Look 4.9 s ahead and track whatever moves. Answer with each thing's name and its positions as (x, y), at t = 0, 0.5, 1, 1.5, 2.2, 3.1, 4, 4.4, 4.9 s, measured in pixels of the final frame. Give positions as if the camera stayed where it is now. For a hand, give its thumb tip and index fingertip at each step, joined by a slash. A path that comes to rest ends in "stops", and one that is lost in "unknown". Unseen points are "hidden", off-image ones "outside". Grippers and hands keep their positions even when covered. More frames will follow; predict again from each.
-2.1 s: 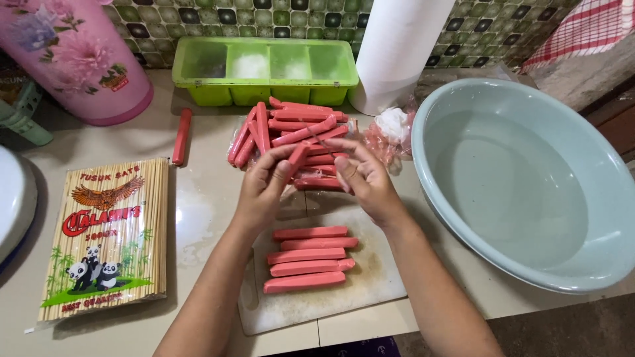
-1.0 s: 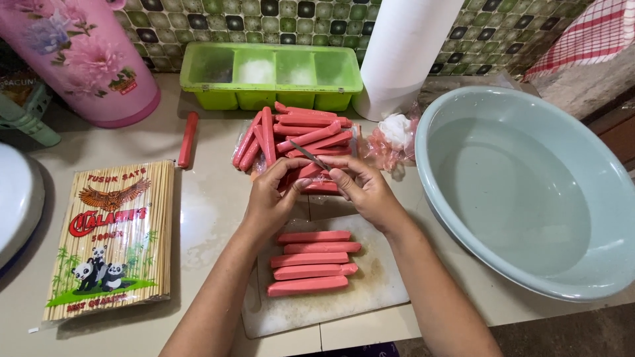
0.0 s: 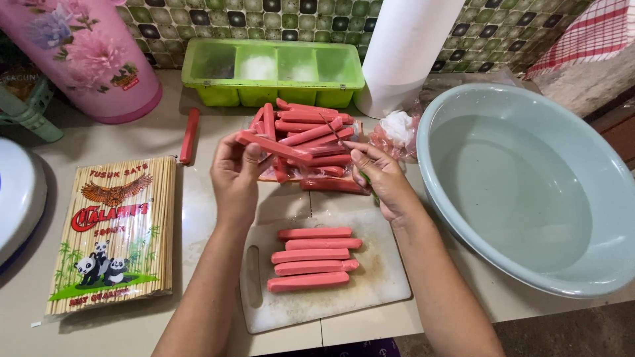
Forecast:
small knife with green handle: (349, 157) (341, 158) (332, 160) (352, 151) (379, 135) (378, 139) (373, 142) (372, 142) (366, 168)
pink sausage: (275, 148) (248, 142) (279, 155) (277, 152) (301, 181) (321, 223) stops
clear plastic sausage casing: (332, 157) (366, 147) hidden hidden hidden hidden hidden hidden hidden
left hand: (254, 143)/(252, 134) (223, 137)/(226, 126) (259, 146)/(266, 135) (256, 143)/(258, 137) (295, 161)/(289, 143) (312, 225)/(316, 218) (316, 211)/(309, 214) (292, 183)/(266, 180) (253, 247)/(255, 237)
right hand: (354, 152)/(345, 145) (370, 139)/(371, 126) (323, 182)/(317, 157) (331, 166)/(333, 154) (380, 151)/(385, 133) (378, 151)/(386, 129) (371, 149)/(376, 133) (371, 150)/(374, 132) (362, 180)/(355, 170)

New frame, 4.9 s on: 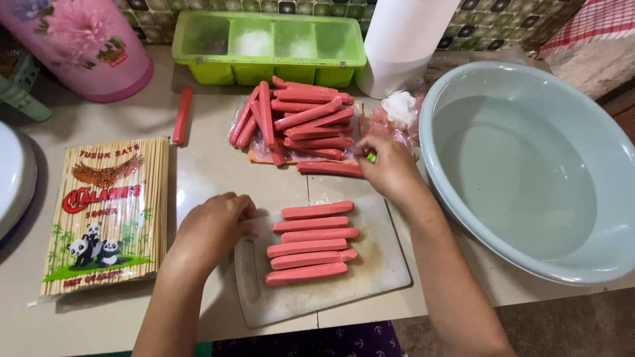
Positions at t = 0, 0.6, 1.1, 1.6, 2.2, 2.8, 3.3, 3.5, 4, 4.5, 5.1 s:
small knife with green handle: (365, 151) (346, 170) (353, 152) (380, 136) (390, 135) (388, 138) (381, 140) (391, 135) (341, 148) (351, 161) (323, 166)
pink sausage: (331, 169) (320, 173) (327, 178) (337, 166) (351, 162) (363, 175) (350, 140) (308, 130) (311, 103) (256, 86) (255, 83)
white plastic cutting board: (320, 260) (319, 260) (305, 244) (309, 243) (308, 230) (315, 218) stops
left hand: (248, 231)/(250, 221) (236, 236)/(235, 222) (224, 216)/(230, 197) (236, 215)/(231, 197) (231, 205)/(239, 185) (253, 196)/(246, 172) (304, 150)/(298, 132) (275, 141)/(278, 130) (305, 172)/(306, 149) (303, 170)/(306, 155) (297, 177)/(297, 149)
right hand: (360, 163)/(353, 153) (356, 185)/(350, 167) (353, 173)/(352, 154) (357, 150)/(359, 137) (360, 146)/(364, 135) (355, 148)/(357, 135) (352, 149)/(357, 129) (366, 142)/(372, 128) (350, 160)/(347, 135) (353, 171)/(360, 145) (330, 174)/(330, 146)

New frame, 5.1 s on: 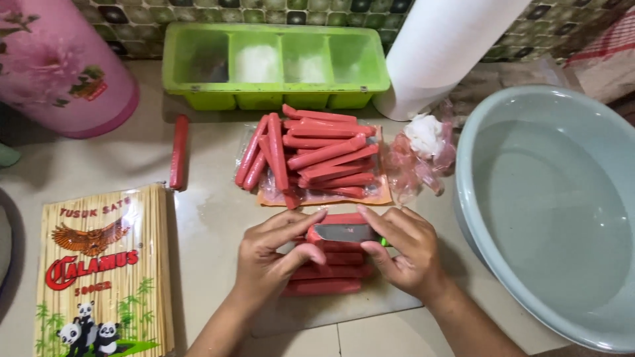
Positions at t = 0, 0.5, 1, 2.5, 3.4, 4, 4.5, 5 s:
small knife with green handle: (355, 234) (361, 243) (361, 244) (359, 227) (352, 242) (339, 245) (340, 248) (335, 258)
pink sausage: (315, 238) (306, 235) (303, 235) (333, 269) (291, 240) (332, 277) (314, 251) (319, 256)
left hand: (326, 250)/(325, 216) (307, 239)/(319, 221) (303, 241)/(315, 219) (333, 276)/(345, 257) (296, 249)/(309, 222) (342, 280)/(347, 268) (324, 259)/(320, 220) (321, 258)/(317, 243)
right hand: (366, 246)/(362, 209) (374, 255)/(368, 217) (377, 257)/(373, 221) (371, 250)/(368, 214) (362, 255)/(358, 225) (351, 259)/(352, 226) (361, 264)/(346, 234) (349, 269)/(332, 242)

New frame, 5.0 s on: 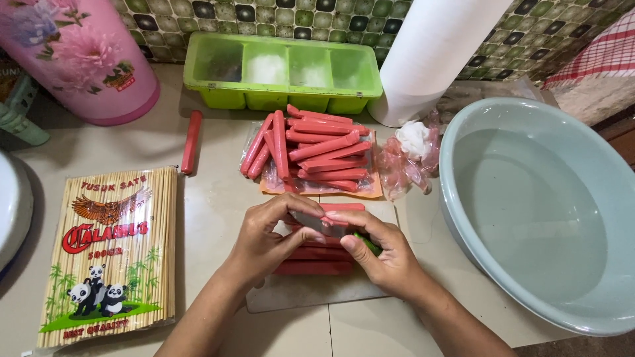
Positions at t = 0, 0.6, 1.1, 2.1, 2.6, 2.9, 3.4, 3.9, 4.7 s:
small knife with green handle: (332, 229) (341, 213) (341, 210) (349, 200) (351, 203) (343, 204) (345, 199) (358, 191) (352, 221)
pink sausage: (317, 228) (311, 223) (324, 222) (325, 209) (312, 208) (312, 212) (315, 213) (321, 214) (323, 208)
left hand: (320, 229)/(317, 216) (325, 231)/(321, 211) (327, 229)/(330, 213) (322, 215)/(325, 202) (321, 216)/(310, 202) (324, 220)/(309, 207) (324, 223)/(311, 208) (318, 221)/(323, 205) (314, 216)/(322, 204)
right hand: (345, 238)/(330, 216) (353, 221)/(336, 209) (359, 218)/(343, 205) (361, 206)/(340, 199) (360, 215)/(344, 190) (357, 222)/(342, 190) (358, 219)/(345, 190) (369, 201)/(355, 179) (361, 222)/(338, 212)

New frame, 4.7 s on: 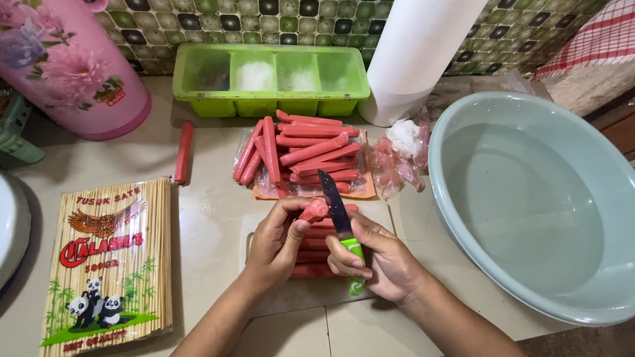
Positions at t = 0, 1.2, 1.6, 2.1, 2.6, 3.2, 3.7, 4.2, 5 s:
small knife with green handle: (341, 223) (340, 207) (335, 211) (354, 198) (369, 187) (374, 185) (376, 182) (388, 171) (395, 150)
pink sausage: (313, 211) (303, 196) (272, 198) (240, 183) (216, 179) (231, 184) (239, 182) (255, 183) (261, 185)
clear plastic sausage casing: hidden (309, 194) (284, 205) (313, 186) (313, 175) (323, 182) (330, 182) (377, 171) (383, 163)
left hand: (304, 220)/(312, 207) (298, 206)/(308, 198) (267, 193)/(280, 182) (230, 179)/(228, 170) (197, 182)/(204, 175) (208, 178)/(222, 162) (233, 176)/(236, 159) (248, 177)/(254, 161) (256, 181)/(260, 165)
right hand: (350, 223)/(327, 215) (349, 210)/(328, 190) (342, 215)/(322, 191) (363, 200)/(346, 176) (378, 189)/(365, 169) (383, 183)/(368, 165) (386, 183)/(373, 167) (397, 177)/(392, 153) (395, 169)/(399, 150)

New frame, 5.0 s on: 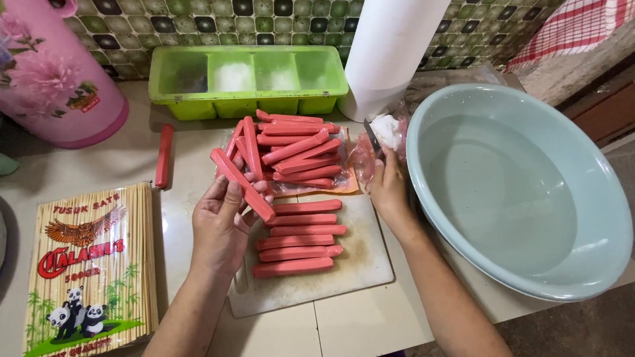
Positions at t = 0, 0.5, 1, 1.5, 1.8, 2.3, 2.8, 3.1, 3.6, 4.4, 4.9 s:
small knife with green handle: (376, 145) (358, 167) (324, 200) (305, 220) (306, 194) (321, 227) (325, 241) (325, 239) (319, 218) (348, 188) (389, 148)
pink sausage: (242, 185) (266, 185) (296, 203) (289, 213) (281, 202) (280, 207) (281, 212) (280, 213) (284, 214) (259, 190) (227, 184)
left hand: (236, 181)/(241, 166) (272, 201)/(263, 175) (293, 218)/(294, 195) (293, 214)/(288, 201) (268, 199)/(285, 194) (287, 214)/(299, 202) (286, 222)/(297, 214) (286, 220)/(298, 213) (286, 217)/(294, 209) (258, 192)/(261, 178) (216, 184)/(224, 170)
right hand: (377, 163)/(379, 145) (360, 171)/(351, 155) (336, 211)/(314, 186) (317, 235)/(295, 200) (338, 209)/(312, 194) (345, 221)/(318, 206) (346, 231)/(317, 216) (338, 240)/(309, 225) (341, 218)/(315, 211) (353, 182)/(339, 170) (391, 161)/(390, 140)

